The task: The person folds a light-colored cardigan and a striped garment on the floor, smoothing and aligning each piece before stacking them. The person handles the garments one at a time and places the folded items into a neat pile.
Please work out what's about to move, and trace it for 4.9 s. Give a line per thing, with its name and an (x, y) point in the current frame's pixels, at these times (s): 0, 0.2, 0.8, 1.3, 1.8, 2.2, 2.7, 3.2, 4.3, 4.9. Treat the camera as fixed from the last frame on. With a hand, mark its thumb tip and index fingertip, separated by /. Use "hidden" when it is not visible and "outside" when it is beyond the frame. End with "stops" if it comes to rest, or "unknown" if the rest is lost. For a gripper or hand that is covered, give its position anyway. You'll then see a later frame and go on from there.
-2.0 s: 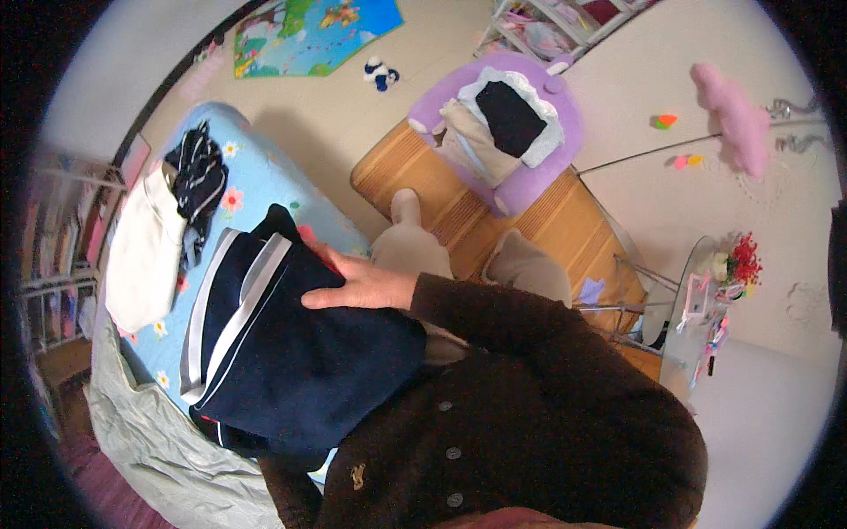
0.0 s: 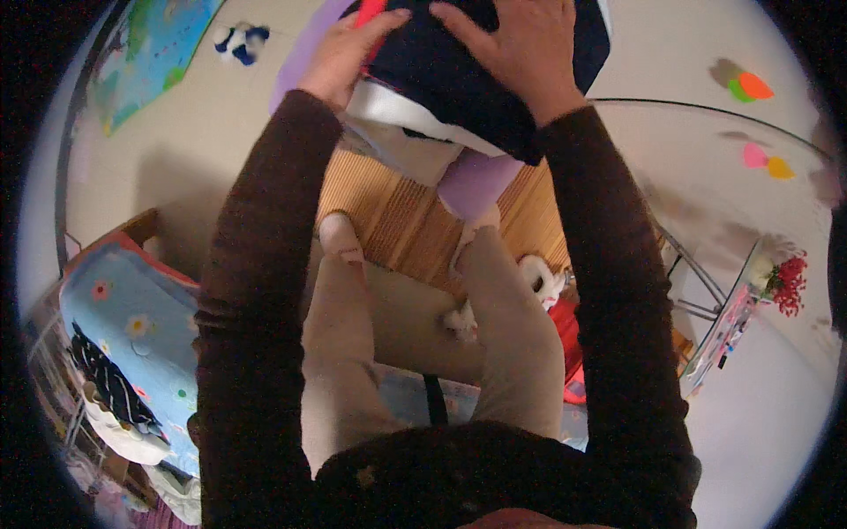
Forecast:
stack of folded clothes with navy top: (476, 66) (454, 59) (454, 37) (483, 18) stops
left hand: (401, 23)/(407, 26) (364, 41)/(361, 36) (315, 347)/(315, 327) (321, 387)/(315, 369) (312, 356)/(304, 337) (359, 402)/(361, 389) (377, 402)/(376, 387) (447, 440)/(449, 416) (435, 417)/(429, 427) (474, 451)/(477, 423)
right hand: (463, 14)/outside (407, 6)/outside (472, 37)/outside (487, 387)/(497, 371) (482, 374)/(491, 357) (537, 370)/(542, 352) (679, 348)/(684, 340) (621, 384)/(625, 379) (467, 438)/(465, 432) (461, 434)/(455, 425)

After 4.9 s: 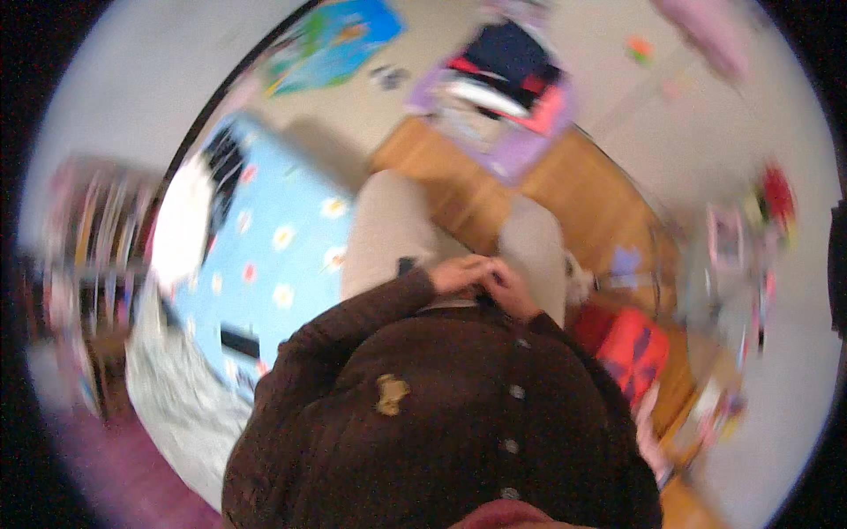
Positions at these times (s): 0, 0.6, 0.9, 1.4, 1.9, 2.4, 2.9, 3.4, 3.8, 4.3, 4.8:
black shirt with white stripes: (224, 165) (224, 165) (224, 165) (226, 159) (289, 247) (318, 253) (334, 203) (321, 205) (332, 229) (294, 203) (306, 262)
small crumpled white tissue: hidden (502, 257) (400, 221) (371, 242) (345, 224) (351, 220) (359, 224) (366, 227) (372, 230) (412, 88) hidden
left hand: (490, 268)/(497, 264) (298, 299)/(281, 293) (300, 265)/(288, 255) (242, 181)/(237, 176) (361, 294)/(359, 290) (345, 259)/(338, 248) (318, 245)/(322, 249) (228, 278)/(234, 284) (292, 288)/(293, 296) (180, 258)/(187, 263) (222, 349)/(229, 347)
right hand: (481, 274)/(478, 269) (489, 255)/(493, 257) (396, 217)/(394, 211) (366, 245)/(360, 245) (332, 230)/(334, 214) (337, 233)/(340, 214) (374, 148)/(377, 142) (441, 166)/(445, 167) (364, 245)/(363, 219) (405, 95)/(394, 79) (475, 251)/(458, 252)

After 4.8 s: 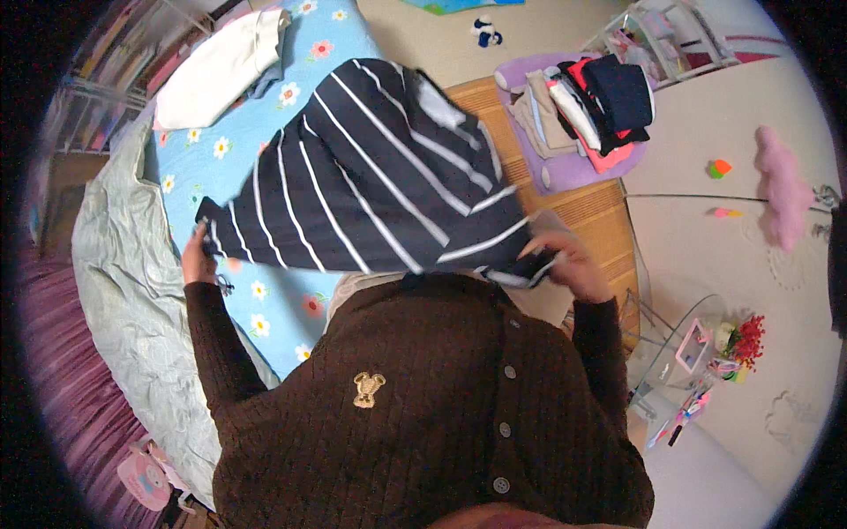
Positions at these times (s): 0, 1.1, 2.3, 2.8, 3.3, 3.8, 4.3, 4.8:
black shirt with white stripes: (371, 179) (410, 184) (628, 98) (516, 280) (586, 180) (496, 174) (481, 194) (495, 202)
small crumpled white tissue: hidden (504, 171) (824, 260) (684, 341) (749, 298) (537, 249) hidden hidden
left hand: (199, 222)/(206, 222) (401, 96)/(408, 95) unknown
right hand: (546, 261)/(529, 252) (483, 158)/(485, 162) (822, 207)/(823, 182) (658, 326)/(660, 316) (746, 258)/(745, 250) (503, 242)/(500, 221) (569, 207)/(559, 194) (551, 228)/(545, 206)

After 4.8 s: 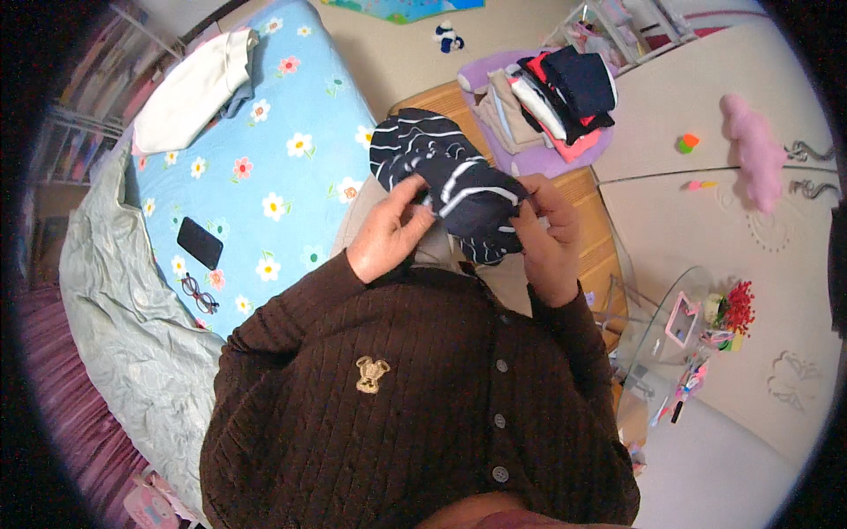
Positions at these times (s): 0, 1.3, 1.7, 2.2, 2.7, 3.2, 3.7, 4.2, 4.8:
black shirt with white stripes: (453, 183) (387, 173) (380, 195) (393, 185) (405, 186) (403, 182) (402, 181) (400, 182) (409, 177)
small crumpled white tissue: hidden hidden hidden (555, 229) (545, 233) (527, 220) (516, 219) (510, 219) (508, 217)
left hand: (426, 208)/(429, 184) (190, 170)/(203, 148) (235, 238)/(223, 233) (346, 248)/(353, 226) (343, 237)/(342, 230) (325, 196)/(324, 188) (325, 200)/(327, 196) (354, 222)/(351, 217) (332, 197)/(329, 195)
right hand: (511, 204)/(504, 183) (485, 201)/(476, 202) (495, 188)/(490, 184) (520, 222)/(520, 205) (522, 229)/(518, 210) (508, 211)/(508, 209) (499, 210)/(501, 208) (496, 214)/(497, 208) (490, 211)/(493, 205)

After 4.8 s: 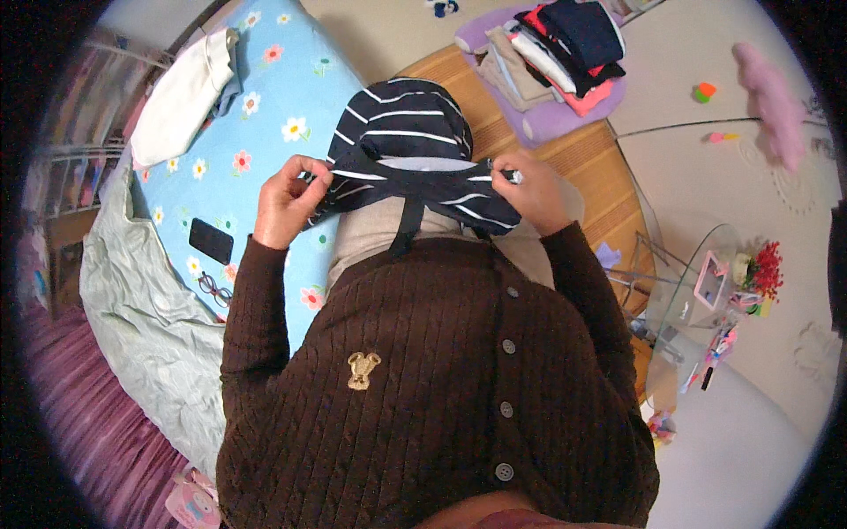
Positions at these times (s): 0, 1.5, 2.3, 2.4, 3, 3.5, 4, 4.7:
black shirt with white stripes: (404, 145) (508, 59) (264, 121) (320, 147) (379, 179) (389, 169) (403, 106) (686, 16)
small crumpled white tissue: (516, 177) hidden outside (463, 36) (487, 130) (498, 194) (538, 114) (652, 130)
left hand: (326, 178)/(323, 175) outside (306, 237)/(313, 227) (460, 209)/(467, 196) (429, 91)/(426, 91) (435, 101)/(441, 91) outside unknown
right hand: (497, 173)/(499, 166) (674, 28)/(666, 12) outside (435, 33)/(432, 30) (470, 175)/(471, 187) (475, 190)/(476, 192) (515, 111)/(506, 97) unknown

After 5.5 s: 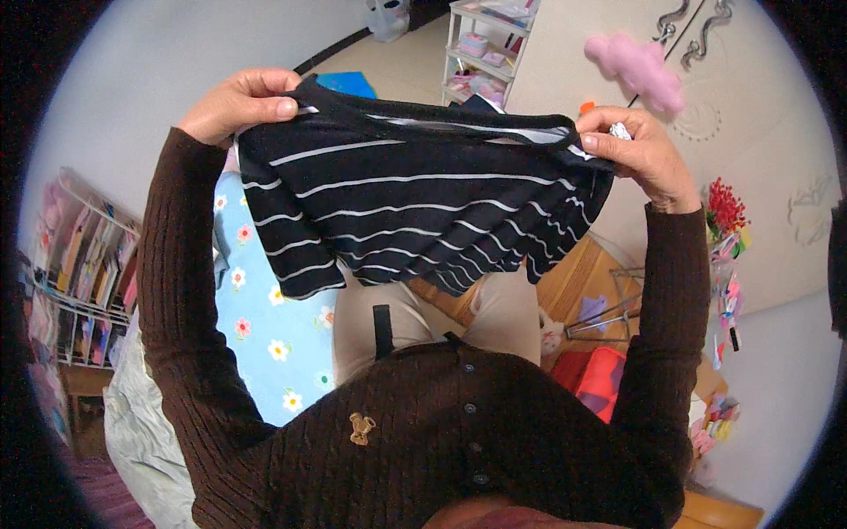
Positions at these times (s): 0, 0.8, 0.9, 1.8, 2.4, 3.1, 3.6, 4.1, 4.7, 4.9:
black shirt with white stripes: (423, 192) (473, 161) (474, 169) (428, 174) (427, 177) (504, 193) (461, 261) (450, 249) (462, 194) (468, 208)
small crumpled white tissue: (619, 132) (671, 119) (673, 125) (626, 129) (626, 158) (559, 174) (509, 187) (465, 153) hidden hidden
left hand: (293, 109)/(299, 106) (355, 29)/(373, 37) (355, 32)/(376, 36) (297, 30)/(323, 22) (323, 37)/(346, 34) (397, 101)/(429, 106) (467, 126)/(490, 141) (431, 152)/(458, 156) (364, 137)/(411, 138) (429, 187)/(437, 176)
right hand: (585, 136)/(576, 136) (649, 106)/(638, 109) (655, 114)/(641, 112) (609, 133)/(609, 134) (605, 158)/(598, 147) (654, 108)/(630, 91) (481, 159)/(488, 155) (428, 140)/(445, 150) (572, 92)/(564, 87) (577, 90)/(568, 85)

